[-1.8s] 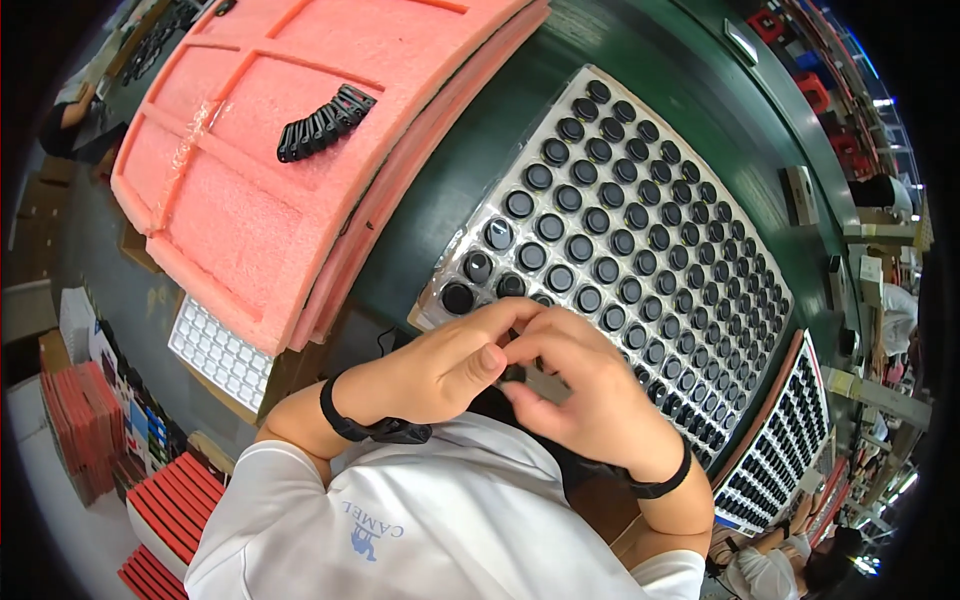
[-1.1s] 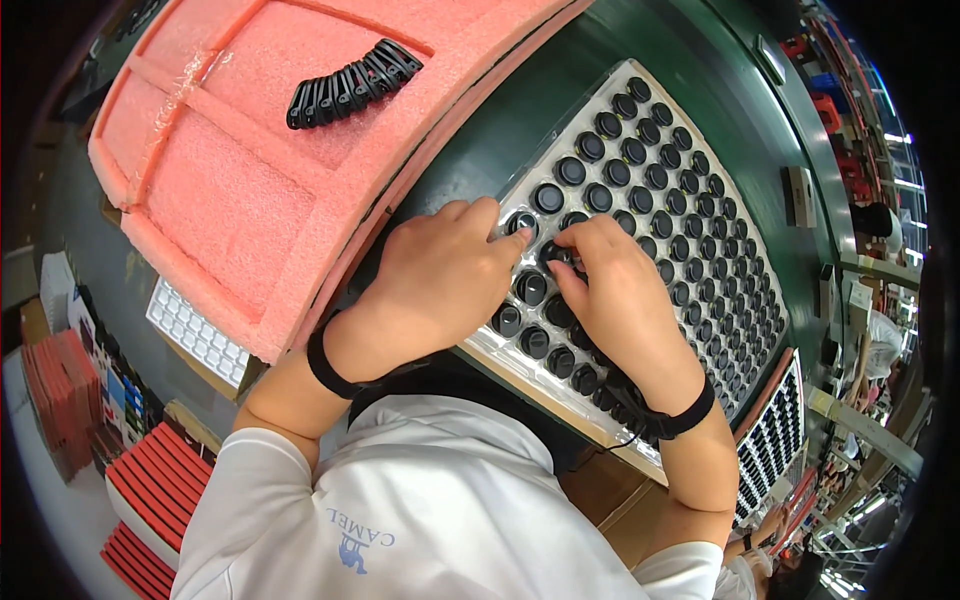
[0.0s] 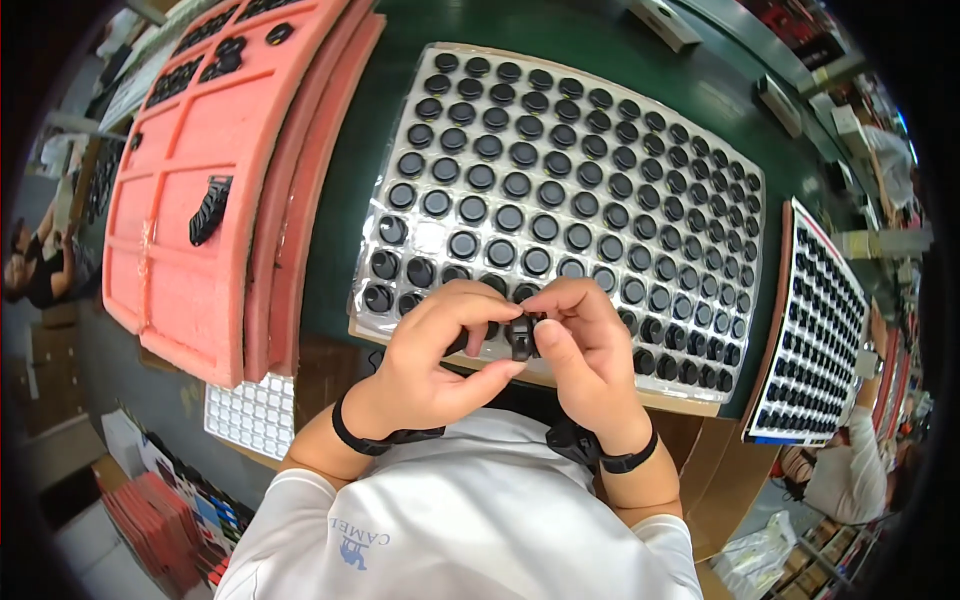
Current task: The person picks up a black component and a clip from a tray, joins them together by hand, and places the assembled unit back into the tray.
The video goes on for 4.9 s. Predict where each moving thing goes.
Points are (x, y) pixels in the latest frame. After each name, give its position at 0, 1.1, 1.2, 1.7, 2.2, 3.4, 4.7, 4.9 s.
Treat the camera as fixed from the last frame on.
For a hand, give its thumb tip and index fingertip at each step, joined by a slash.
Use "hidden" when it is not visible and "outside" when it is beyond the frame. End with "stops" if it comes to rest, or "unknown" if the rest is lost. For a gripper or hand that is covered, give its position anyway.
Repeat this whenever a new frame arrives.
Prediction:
round black component: (519, 337) (537, 354) (537, 357) (531, 354) (523, 348) (430, 236) hidden hidden
black oval clip: (535, 330) (583, 346) (556, 356) (561, 350) (543, 348) (433, 231) hidden hidden
black oval clip: (456, 342) (481, 354) (484, 357) (478, 355) (470, 351) hidden hidden hidden
left hand: (509, 370)/(510, 312) (523, 384)/(529, 328) (522, 383)/(529, 328) (522, 383)/(523, 322) (516, 380)/(511, 314) (364, 241)/(355, 227) (374, 243)/(376, 225) (371, 241)/(370, 222)
right hand: (543, 324)/(532, 304) (573, 339)/(551, 313) (576, 338)/(555, 313) (558, 343)/(543, 319) (552, 367)/(547, 316) (444, 242)/(446, 221) (408, 224)/(420, 205) (402, 221)/(416, 207)

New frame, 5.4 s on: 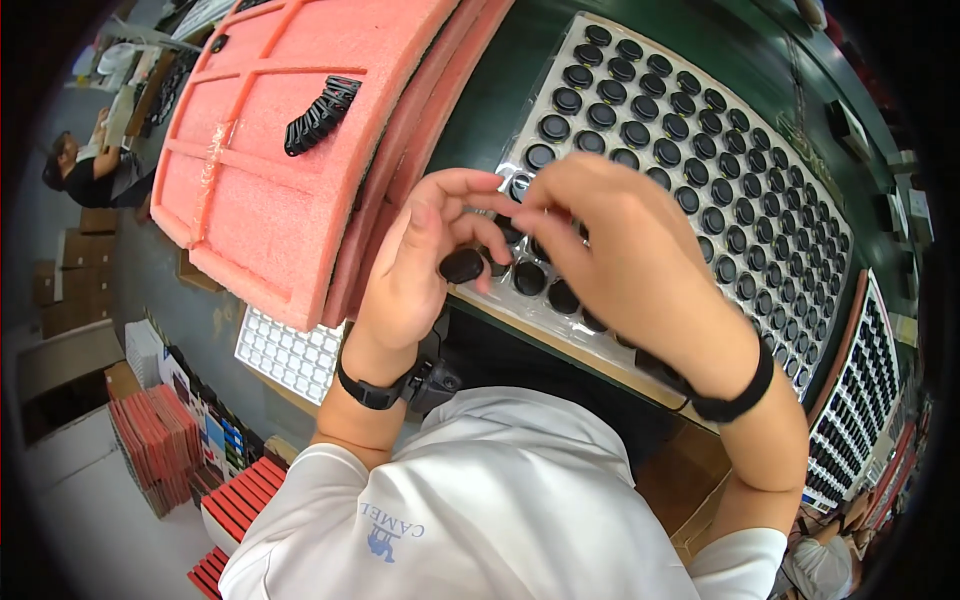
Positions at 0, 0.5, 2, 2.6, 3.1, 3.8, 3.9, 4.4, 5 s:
round black component: (599, 227) (599, 227) (599, 343) (628, 357) (624, 354) (623, 375) (623, 374) (620, 366) (608, 332)
black oval clip: hidden (597, 349) (616, 349) (691, 367) (656, 363) (650, 381) (673, 375) (653, 374) (633, 341)
black oval clip: (461, 265) hidden hidden (597, 345) (595, 344) (600, 359) (599, 358) (601, 351) (575, 321)
left hand: (427, 193)/(495, 185) (590, 326)/(607, 284) (592, 349)/(591, 335) (624, 383)/(646, 327) (624, 390)/(638, 324) (621, 410)/(634, 343) (621, 408)/(634, 341) (619, 408)/(626, 332) (605, 360)/(605, 302)
right hand: (541, 226)/(548, 215) (590, 357)/(595, 330) (623, 365)/(634, 332) (677, 393)/(685, 347) (693, 380)/(684, 330) (670, 365)/(666, 330) (681, 357)/(669, 325) (676, 399)/(659, 325) (630, 368)/(648, 328)

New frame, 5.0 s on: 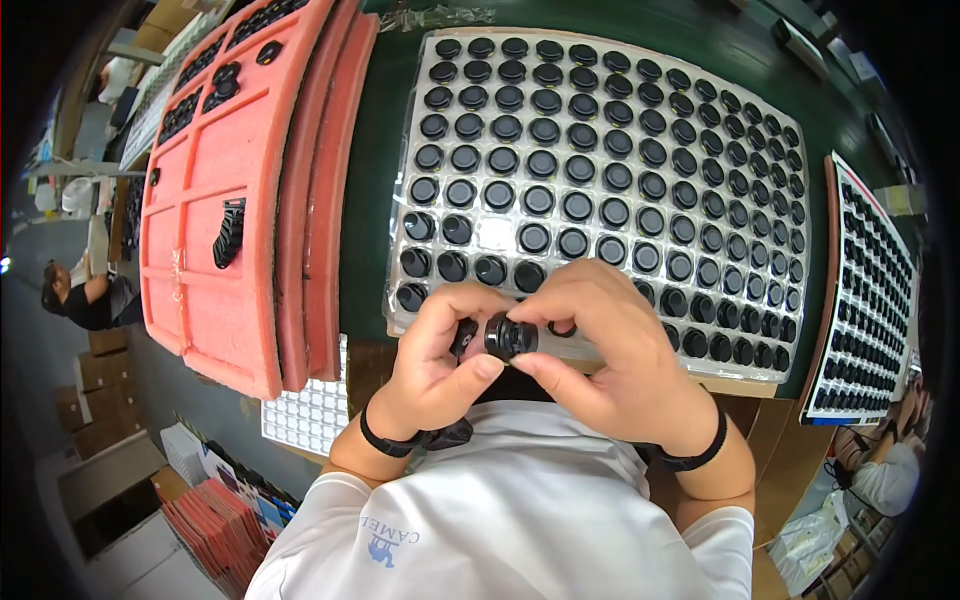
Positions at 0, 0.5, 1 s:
round black component: (502, 336) (503, 233) (500, 232)
black oval clip: (525, 337) (507, 228) (502, 227)
black oval clip: (463, 336) (399, 321) (397, 310)
left hand: (498, 364)/(496, 308) (352, 286)/(420, 276) (347, 274)/(416, 245)
right hand: (528, 365)/(527, 322) (516, 243)/(526, 220) (510, 236)/(517, 218)

